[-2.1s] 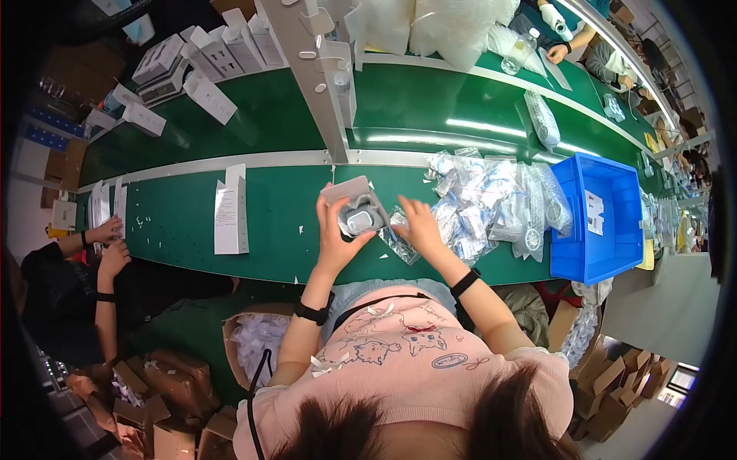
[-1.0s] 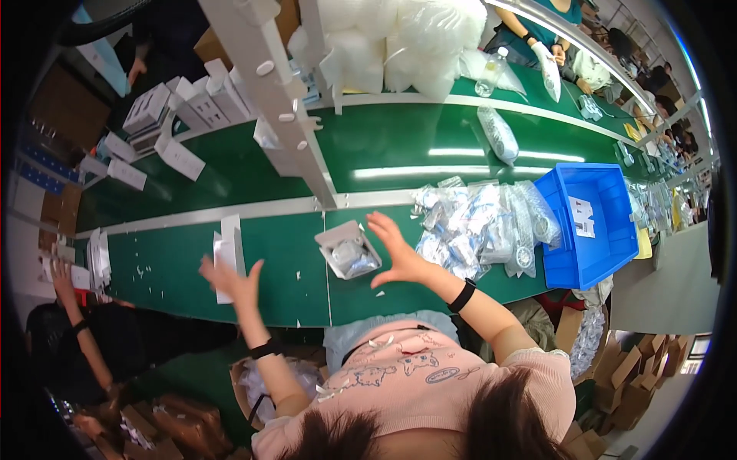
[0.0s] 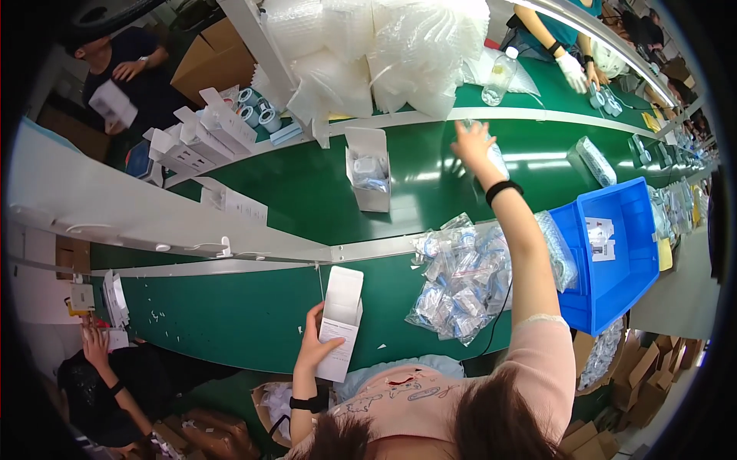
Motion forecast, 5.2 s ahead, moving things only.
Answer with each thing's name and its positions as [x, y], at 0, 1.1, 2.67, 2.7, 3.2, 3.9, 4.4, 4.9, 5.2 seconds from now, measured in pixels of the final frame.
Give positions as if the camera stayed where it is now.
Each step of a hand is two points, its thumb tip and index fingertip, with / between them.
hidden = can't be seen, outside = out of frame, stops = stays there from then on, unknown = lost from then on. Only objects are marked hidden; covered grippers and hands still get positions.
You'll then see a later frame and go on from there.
white carton: [340, 328] [363, 297] [354, 302] [354, 302] [361, 305] [407, 155] [374, 163] stops
white carton: hidden [196, 329] [196, 329] [196, 329] [196, 329] [315, 315] [370, 339] [375, 278] [380, 274]
bubble-wrapped handheld fan: [486, 155] [394, 316] [354, 314] [353, 314] [359, 308] hidden hidden hidden hidden
bubble-wrapped handheld fan: [594, 161] [594, 161] [594, 161] [594, 161] [594, 161] [594, 161] [525, 172] [481, 173] [409, 258]
small clear accessory bag: hidden hidden [357, 304] [358, 305] [363, 306] [409, 147] [372, 156] stops
left hand: [343, 338]/[316, 301] [384, 308]/[352, 296] [351, 299]/[344, 298] [352, 299]/[344, 298] [253, 298]/[237, 293] [330, 357]/[287, 333] [379, 341]/[368, 300] [384, 300]/[360, 260] [397, 299]/[375, 278]
right hand: [457, 148]/[458, 115] [402, 279]/[438, 255] [370, 324]/[365, 311] [368, 323]/[364, 310] [387, 336]/[378, 308] [399, 179]/[420, 137] [493, 165]/[498, 135] [484, 164]/[508, 128] [423, 242]/[449, 212]

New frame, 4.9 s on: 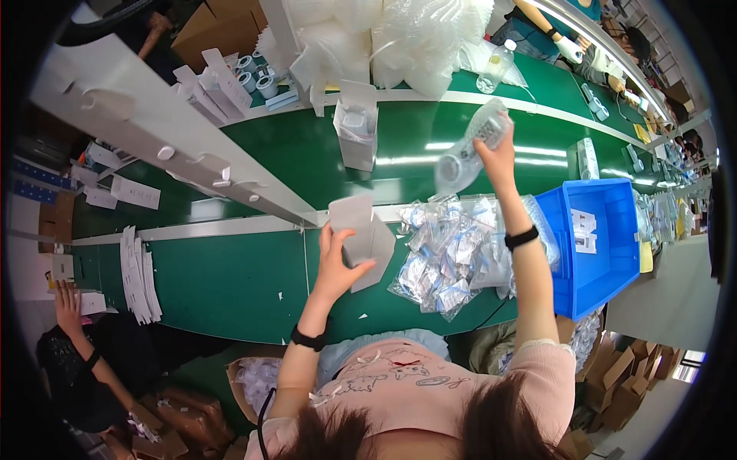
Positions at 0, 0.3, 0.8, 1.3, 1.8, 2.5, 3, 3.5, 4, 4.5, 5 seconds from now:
white carton: [363, 242] [368, 239] [357, 269] [350, 268] [350, 270] [357, 283] [393, 123] [378, 137] stops
white carton: hidden hidden hidden [173, 335] [173, 335] [201, 290] [321, 301] [332, 290] [398, 306] [388, 316] [354, 296]
bubble-wrapped handheld fan: [472, 147] [402, 215] [361, 285] [350, 289] hidden hidden hidden hidden hidden hidden hidden
bubble-wrapped handheld fan: [515, 255] [515, 255] [515, 255] [515, 255] [515, 255] [515, 255] [515, 255] [515, 255] [509, 252] [548, 272] [367, 284]
small clear accessory bag: hidden hidden hidden [415, 275] [352, 275] [357, 285] [396, 118] [380, 132] stops
left hand: [370, 267]/[349, 224] [383, 267]/[362, 243] [368, 295]/[332, 273] [345, 273]/[340, 270] [344, 272]/[339, 266] [219, 285]/[189, 278] [328, 309]/[310, 271] [331, 307]/[305, 266] [382, 310]/[360, 270] [387, 300]/[355, 264] [363, 282]/[320, 265]
right hand: [476, 140]/[501, 108] [415, 205]/[441, 180] [456, 234]/[469, 217] [428, 269]/[433, 261] [363, 295]/[354, 291] [373, 304]/[377, 253] [386, 153]/[409, 110] [505, 230]/[508, 232] [498, 257]/[513, 237] [532, 273]/[568, 254] [386, 295]/[395, 269]

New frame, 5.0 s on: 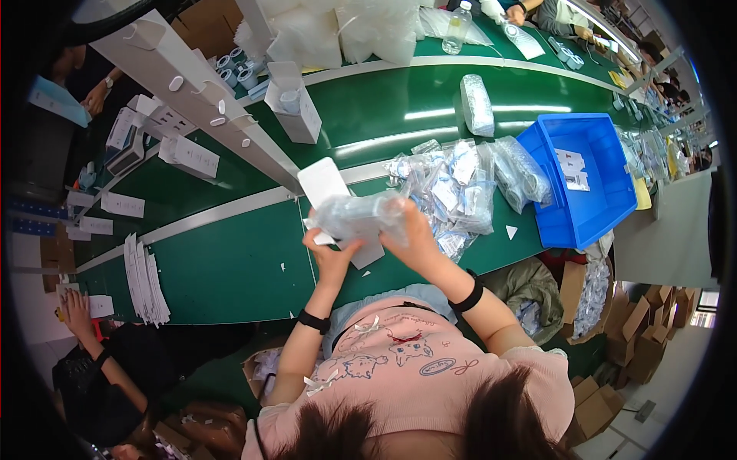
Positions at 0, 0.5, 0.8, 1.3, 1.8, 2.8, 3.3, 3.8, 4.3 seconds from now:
white carton: [346, 219] [357, 240] [328, 235] [317, 220] [315, 220] [288, 87] stops
white carton: hidden hidden hidden [192, 282] [192, 282] [304, 267] [303, 273] [345, 196] [351, 221]
bubble-wrapped handheld fan: [359, 217] [374, 226] [345, 245] [343, 225] hidden hidden hidden hidden hidden
bubble-wrapped handheld fan: [477, 105] [477, 105] [477, 105] [477, 105] [477, 105] [477, 105] [360, 97] [369, 146] [357, 225]
small clear accessory bag: hidden hidden [405, 166] [394, 176] [324, 226] [294, 83] stops
left hand: [360, 238]/[316, 227] [385, 257]/[377, 239] [367, 266]/[322, 257] [342, 234]/[333, 229] [320, 225]/[313, 219] [322, 258]/[292, 237] [320, 272]/[300, 250] [380, 219]/[341, 199] [373, 245]/[333, 232]
right hand: [381, 236]/[384, 203] [382, 241]/[377, 213] [400, 167]/[400, 155] [400, 163]/[405, 153] [356, 250]/[340, 231] [364, 122]/[357, 85] [389, 112]/[400, 97] [398, 145]/[425, 131] [384, 250]/[371, 239]

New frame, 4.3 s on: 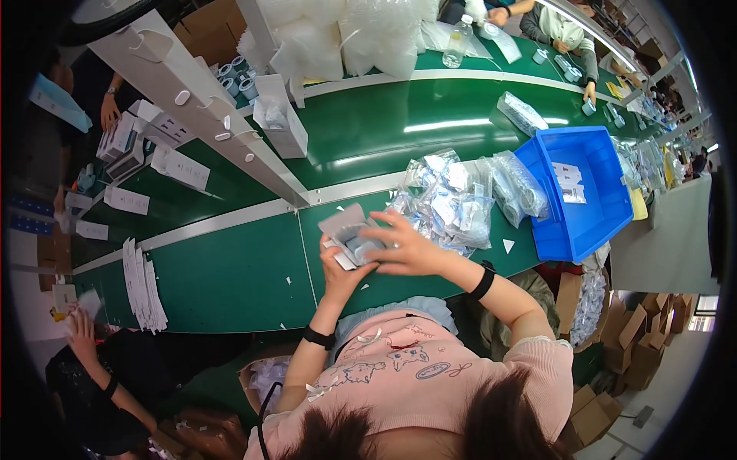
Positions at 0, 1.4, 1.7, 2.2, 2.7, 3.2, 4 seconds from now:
white carton: [351, 236] [351, 239] [344, 216] [361, 102] [224, 161] stops
white carton: hidden [191, 286] [207, 275] [326, 266] [330, 257] [355, 189] [353, 230]
bubble-wrapped handheld fan: [522, 114] [522, 114] [522, 114] [522, 114] [460, 119] [411, 167] [357, 238]
small clear accessory bag: hidden [363, 245] [357, 227] [364, 119] [326, 124] stops
left hand: [372, 258]/[332, 245] [212, 265]/[187, 268] [224, 297]/[191, 297] [319, 271]/[281, 244] [335, 268]/[307, 232] [380, 223]/[345, 200] [366, 254]/[344, 226]
right hand: [383, 264]/[371, 253] [383, 268]/[373, 229] [373, 249]/[357, 199] [370, 153]/[371, 106] [451, 129]/[443, 108] [434, 144]/[430, 137] [435, 169]/[436, 155]

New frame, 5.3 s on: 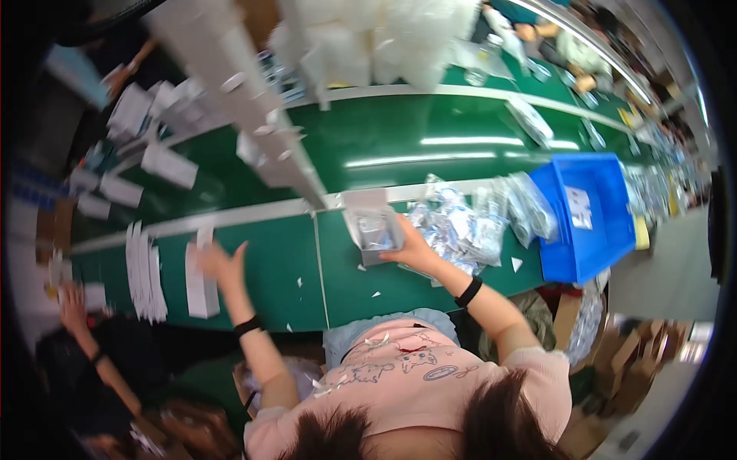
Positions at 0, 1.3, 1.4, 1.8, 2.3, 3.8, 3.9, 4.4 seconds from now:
white carton: [373, 228] [354, 114] stops
white carton: [203, 276] [377, 247] [386, 237] [389, 226] [384, 223] [362, 232] stops
bubble-wrapped handheld fan: [533, 207] [537, 212] [523, 207] [523, 202] [402, 238] [373, 243] stops
small clear accessory bag: [373, 230] [353, 104] [353, 104] [353, 104] [353, 104] hidden hidden hidden
small clear accessory bag: hidden hidden hidden hidden hidden [418, 231] [551, 181] hidden
left hand: [241, 246]/[204, 234] [368, 277]/[335, 230] [379, 271]/[350, 221] [394, 253]/[362, 221] [399, 258]/[358, 245] [350, 244]/[345, 238] stops
right hand: [383, 256]/[390, 207] [501, 211]/[512, 187] [507, 214]/[512, 183] [523, 177]/[535, 156] [398, 243]/[396, 218] [445, 210]/[441, 202] [559, 190]/[559, 184] [466, 191]/[466, 176]

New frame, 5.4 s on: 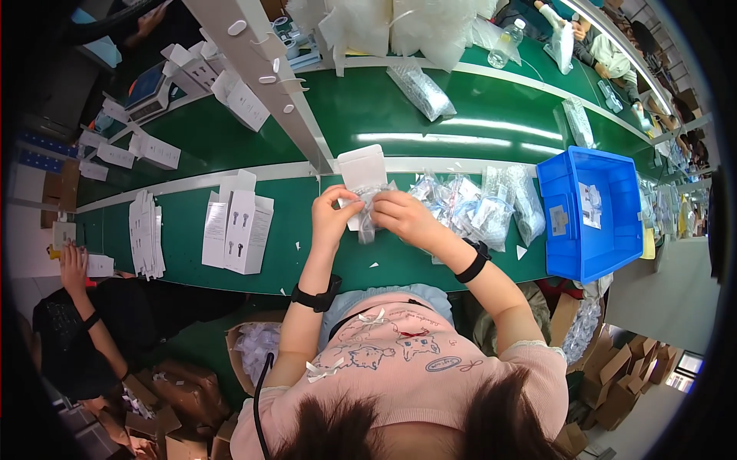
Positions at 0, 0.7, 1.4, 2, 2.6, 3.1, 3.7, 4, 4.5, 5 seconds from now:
white carton: [366, 186] [426, 79] [441, 34] [413, 45] [376, 49] stops
white carton: [248, 230] [281, 236] [321, 238] [320, 240] [318, 240] [327, 233] [360, 202] [367, 200] [362, 206] [369, 207]
bubble-wrapped handheld fan: [420, 92] [420, 92] [420, 92] [420, 92] [328, 74] [368, 143] [400, 169] [375, 208] [369, 216] [373, 219]
small clear accessory bag: [368, 213] [443, 84] [436, 39] [406, 41] [375, 46] [375, 46] [375, 46] [375, 46] hidden hidden
small clear accessory bag: hidden hidden hidden hidden hidden hidden hidden hidden [460, 192] [418, 190]
left hand: [360, 207]/[355, 201] [292, 264]/[275, 225] [339, 247]/[324, 206] [338, 247]/[322, 207] [335, 245]/[319, 206] [331, 257]/[319, 210] [376, 222]/[343, 204] [378, 224]/[346, 211] [369, 238]/[342, 213] [363, 220]/[352, 215]
right hand: [380, 226]/[375, 217] [435, 125]/[446, 95] [391, 86]/[400, 75] [404, 79]/[412, 68] [334, 93]/[337, 81] [363, 165]/[350, 130] [409, 163]/[440, 138] [409, 189]/[415, 166] [464, 195]/[467, 187] [434, 190]/[440, 172]

